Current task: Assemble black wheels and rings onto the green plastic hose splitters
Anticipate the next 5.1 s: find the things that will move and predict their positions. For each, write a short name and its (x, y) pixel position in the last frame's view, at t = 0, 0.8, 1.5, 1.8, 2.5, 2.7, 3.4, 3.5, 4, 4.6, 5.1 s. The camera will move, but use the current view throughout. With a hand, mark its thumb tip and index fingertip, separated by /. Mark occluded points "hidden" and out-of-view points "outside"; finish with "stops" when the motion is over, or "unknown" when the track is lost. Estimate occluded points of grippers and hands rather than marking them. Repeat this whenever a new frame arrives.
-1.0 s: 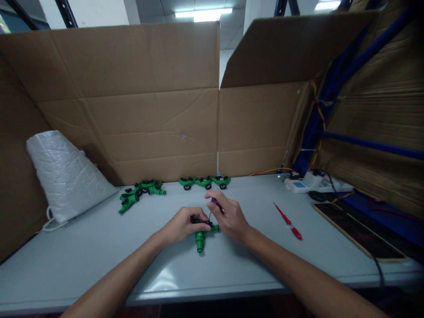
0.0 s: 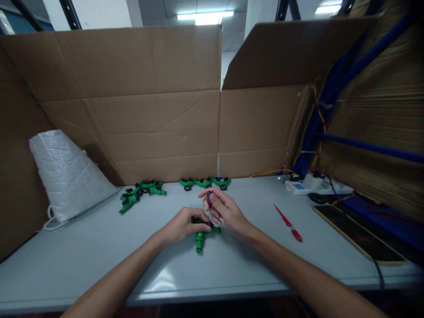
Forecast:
purple-handled screwdriver: (210, 202) (208, 204) (211, 203) (217, 205) (217, 197) (215, 199) (208, 203) (208, 202) (210, 199) stops
right hand: (211, 195)/(204, 198) (210, 194)/(206, 204) (216, 191)/(208, 206) (209, 196)/(210, 206) (215, 192)/(212, 199) (210, 197)/(208, 203) (209, 196)/(203, 203) (210, 196)/(203, 201) (211, 197)/(207, 200) stops

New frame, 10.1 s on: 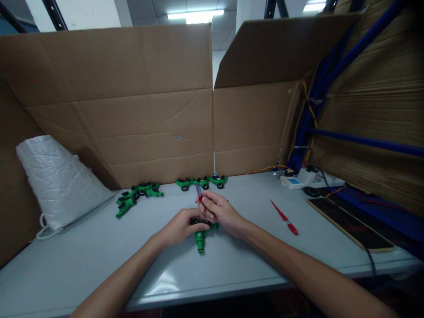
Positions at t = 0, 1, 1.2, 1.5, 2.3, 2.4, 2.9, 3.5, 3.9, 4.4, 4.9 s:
purple-handled screwdriver: (200, 196) (207, 195) (207, 197) (206, 196) (204, 195) (204, 196) (203, 195) (206, 195) (206, 195) (205, 193) (211, 192)
right hand: (202, 197)/(198, 203) (205, 196)/(202, 194) (201, 200)/(201, 205) (202, 200)/(203, 195) (205, 194)/(201, 200) (205, 194)/(200, 200) (205, 193)/(200, 200) (203, 196)/(201, 199) (203, 197)/(198, 197) (204, 194)/(201, 197) (210, 193)/(207, 191)

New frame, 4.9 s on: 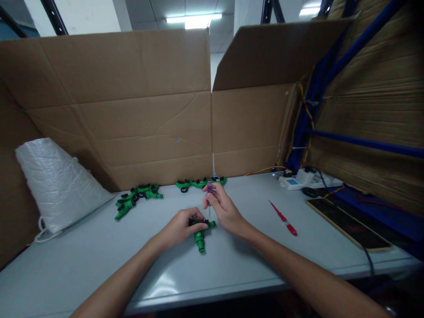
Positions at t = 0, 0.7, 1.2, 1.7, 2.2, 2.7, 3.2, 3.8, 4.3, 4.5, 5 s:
purple-handled screwdriver: (210, 193) (204, 218) (205, 220) (205, 219) (204, 216) (206, 223) (204, 225) stops
left hand: (208, 227)/(205, 226) (206, 225)/(201, 225) (206, 227)/(202, 224) (206, 225)/(203, 225) (203, 218)/(202, 217) (204, 226)/(206, 224) (203, 226)/(205, 228) stops
right hand: (209, 195)/(206, 193) (203, 221)/(204, 221) (204, 222)/(204, 219) (204, 223)/(205, 220) (204, 217)/(204, 216) (203, 225)/(204, 223) (201, 226)/(203, 223) (203, 224)/(202, 221) (205, 223)/(202, 221) (206, 225)/(201, 222) (205, 228)/(205, 228)

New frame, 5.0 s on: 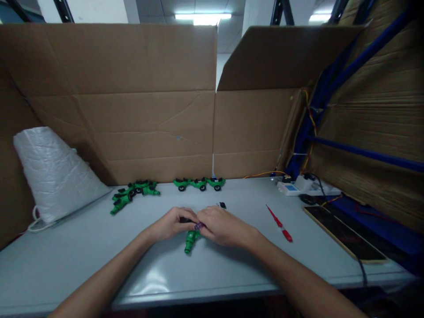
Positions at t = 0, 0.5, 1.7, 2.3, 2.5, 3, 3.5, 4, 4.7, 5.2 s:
purple-handled screwdriver: (199, 226) (199, 229) (200, 230) (200, 224) (200, 226) (201, 228) (199, 227) (200, 221) (221, 200) (218, 197)
left hand: (199, 227)/(201, 228) (198, 230)/(200, 233) (198, 232)/(200, 234) (198, 229)/(201, 230) (198, 229)/(202, 230) (199, 231)/(202, 233) (199, 231)/(202, 232) (199, 226)/(202, 226) (203, 227)/(204, 221) (201, 223)/(203, 219)
right hand: (200, 227)/(200, 227) (199, 232)/(196, 231) (202, 228)/(196, 233) (200, 230)/(202, 233) (202, 230)/(202, 234) (205, 230)/(204, 235) (200, 232)/(196, 230) (203, 221)/(201, 222) (219, 205)/(218, 205) (215, 200)/(213, 202)

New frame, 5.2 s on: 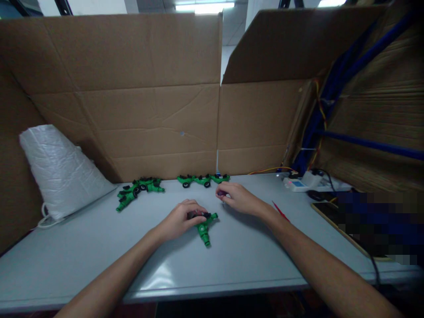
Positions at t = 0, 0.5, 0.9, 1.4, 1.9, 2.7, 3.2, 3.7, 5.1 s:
green plastic hose splitter: (203, 225) (200, 223) (200, 225) (196, 224) (196, 224) (199, 224) (198, 221) (195, 218) (193, 203)
purple-handled screwdriver: (223, 193) (213, 207) (211, 210) (208, 213) (206, 214) (231, 191) (227, 186) (214, 196) (212, 203)
small black valve knob: (207, 215) (205, 213) (204, 213) hidden hidden hidden (228, 196) hidden hidden
left hand: (207, 219)/(209, 216) (204, 217)/(203, 216) (204, 219)/(202, 217) (199, 222)/(202, 217) (202, 219)/(199, 217) (202, 214)/(202, 212) (198, 210)/(196, 213) (202, 231)/(202, 215) (198, 207)/(199, 201)
right hand: (220, 196)/(218, 199) (211, 212)/(209, 214) (210, 212)/(209, 215) (205, 219)/(205, 217) (203, 218)/(200, 216) (231, 194)/(229, 195) (226, 190)/(223, 189) (211, 198)/(209, 197) (208, 202)/(208, 202)

